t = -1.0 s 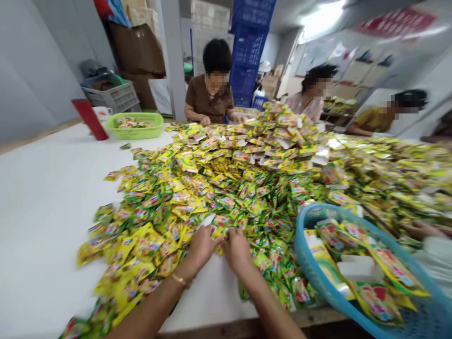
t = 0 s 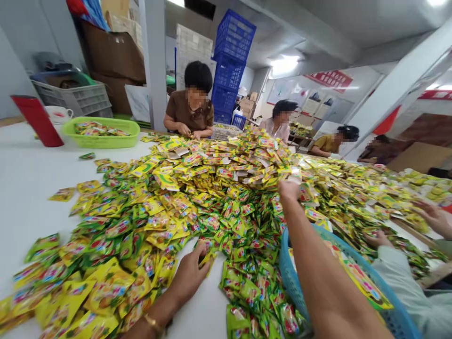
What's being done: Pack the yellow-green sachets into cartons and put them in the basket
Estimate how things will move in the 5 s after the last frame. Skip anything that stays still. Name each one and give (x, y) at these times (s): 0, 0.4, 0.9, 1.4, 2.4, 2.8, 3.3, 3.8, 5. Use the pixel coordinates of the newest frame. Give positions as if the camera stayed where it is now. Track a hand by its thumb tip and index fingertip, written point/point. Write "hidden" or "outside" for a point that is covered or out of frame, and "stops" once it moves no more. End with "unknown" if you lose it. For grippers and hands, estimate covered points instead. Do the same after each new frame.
yellow-green carton: hidden (200, 275) (205, 264) (206, 267) (199, 277) (204, 272) (205, 267) (314, 259) hidden
yellow sachet: (206, 254) (178, 236) (178, 236) (194, 254) (188, 268) (197, 257) hidden hidden hidden
left hand: (208, 260)/(205, 259) (183, 234)/(181, 228) (181, 233)/(179, 226) (197, 255)/(199, 247) (192, 265)/(195, 259) (199, 266)/(200, 251) (210, 259)/(199, 276) (193, 238)/(196, 237) (186, 225)/(187, 232)

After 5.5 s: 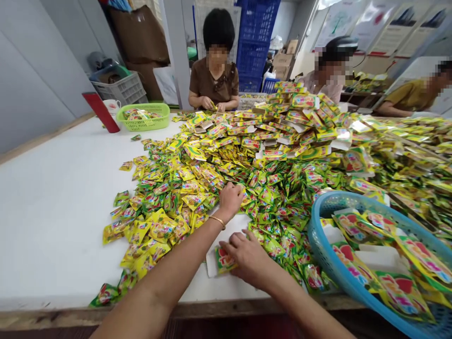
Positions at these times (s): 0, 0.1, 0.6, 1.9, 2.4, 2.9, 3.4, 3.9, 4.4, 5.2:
yellow-green carton: (226, 258) (227, 250) (239, 243) (233, 240) (229, 241) (231, 236) (232, 236) (232, 237) (230, 241) (231, 236)
yellow sachet: (241, 192) (238, 193) (234, 194) (223, 219) (223, 218) (224, 219) (225, 226) (228, 224) hidden hidden
left hand: (240, 192)/(241, 196) (236, 193)/(237, 197) (229, 191)/(229, 193) (224, 220)/(228, 214) (221, 213)/(225, 216) (227, 222)/(230, 216) (226, 219)/(229, 225) (228, 224)/(231, 225) (223, 226)/(223, 235) (224, 227)/(225, 230)
right hand: (231, 265)/(221, 246) (230, 262)/(225, 244) (239, 250)/(234, 225) (230, 245)/(235, 217) (226, 247)/(229, 219) (228, 242)/(234, 215) (230, 241)/(234, 215) (229, 240)/(233, 215) (227, 246)/(227, 219) (228, 241)/(235, 215)

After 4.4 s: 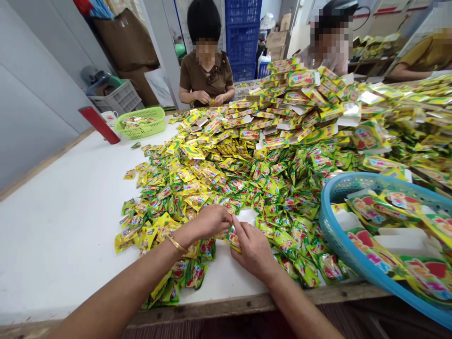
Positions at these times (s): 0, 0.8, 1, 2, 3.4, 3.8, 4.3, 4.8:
green sachet: hidden hidden hidden (251, 189) (213, 200) (224, 208) (222, 208) (220, 210)
left hand: (229, 223)/(229, 232) (229, 224)/(231, 227) (232, 227)/(237, 232) (252, 191)/(249, 192) (214, 196)/(212, 194) (224, 206)/(227, 204) (226, 208)/(223, 207) (225, 210)/(223, 215)
right hand: (235, 242)/(232, 216) (235, 237)/(239, 210) (237, 237)/(240, 211) (288, 200)/(289, 181) (235, 223)/(231, 198) (236, 220)/(233, 201) (222, 224)/(228, 203) (225, 224)/(229, 204)

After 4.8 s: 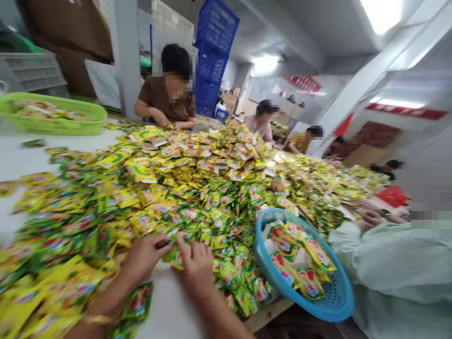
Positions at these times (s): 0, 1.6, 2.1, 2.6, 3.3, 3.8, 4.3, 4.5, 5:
yellow-green carton: (176, 256) (288, 238) hidden hidden hidden hidden hidden hidden hidden
yellow-green carton: hidden hidden hidden (242, 171) (180, 293) (188, 258) (180, 269) (182, 264) (186, 261)
yellow sachet: hidden (150, 227) (179, 247) (182, 240) (166, 237) (184, 238) (178, 254) (180, 246) hidden
left hand: (174, 244)/(170, 251) (158, 229)/(157, 224) (177, 249)/(177, 250) (179, 245)/(174, 250) (167, 239)/(171, 224) (179, 239)/(187, 223) (178, 257)/(188, 261) (182, 253)/(186, 243) (187, 259)/(181, 272)

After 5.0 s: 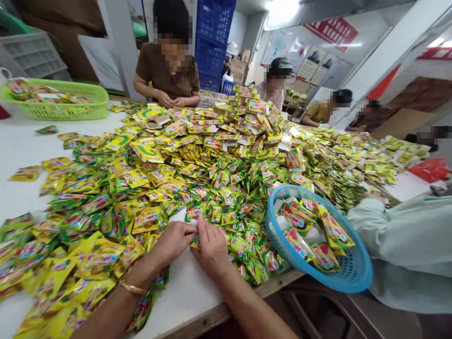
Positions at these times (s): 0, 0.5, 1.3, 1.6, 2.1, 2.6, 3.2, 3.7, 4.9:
yellow-green carton: (195, 236) (293, 208) hidden hidden hidden hidden hidden hidden hidden
yellow-green carton: hidden hidden (260, 147) (216, 225) (197, 255) (199, 243) (201, 237) stops
yellow-green sachet: hidden hidden hidden hidden hidden (184, 208) (184, 224) (187, 230) (189, 224)
left hand: (196, 235)/(192, 246) (167, 200)/(174, 198) (163, 209)/(160, 197) (172, 210)/(168, 206) (171, 187)/(167, 189) (187, 212)/(183, 207) (188, 221)/(186, 223) (190, 231)/(196, 232) (189, 228)/(188, 229)
right hand: (191, 240)/(203, 213) (279, 212)/(303, 189) (256, 135)/(263, 146) (211, 215)/(210, 212) (198, 269)/(184, 252) (199, 256)/(192, 237) (196, 243)/(199, 220) (195, 248)/(193, 225) (196, 245)/(200, 220)

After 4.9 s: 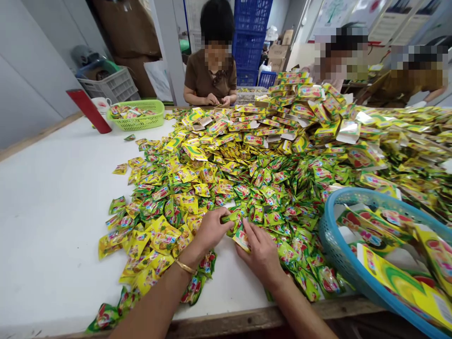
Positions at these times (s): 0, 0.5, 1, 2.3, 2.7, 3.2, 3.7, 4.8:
yellow-green carton: (242, 236) (255, 237) (250, 234) (241, 235) (285, 217) (389, 250) hidden hidden
yellow-green sachet: (232, 220) (251, 227) hidden hidden hidden hidden hidden hidden
yellow-green sachet: hidden hidden hidden hidden hidden hidden (218, 202) (239, 213)
left hand: (232, 223)/(232, 224) (249, 229)/(249, 236) (245, 229)/(250, 228) (255, 240)/(253, 250) (241, 222)/(246, 220) (236, 224)/(243, 221) (218, 208)/(219, 198) (238, 219)/(235, 211)
right hand: (239, 241)/(243, 218) (248, 239)/(262, 217) (243, 239)/(256, 217) (242, 243)/(254, 218) (299, 235)/(317, 204) (347, 143)/(343, 147) unknown

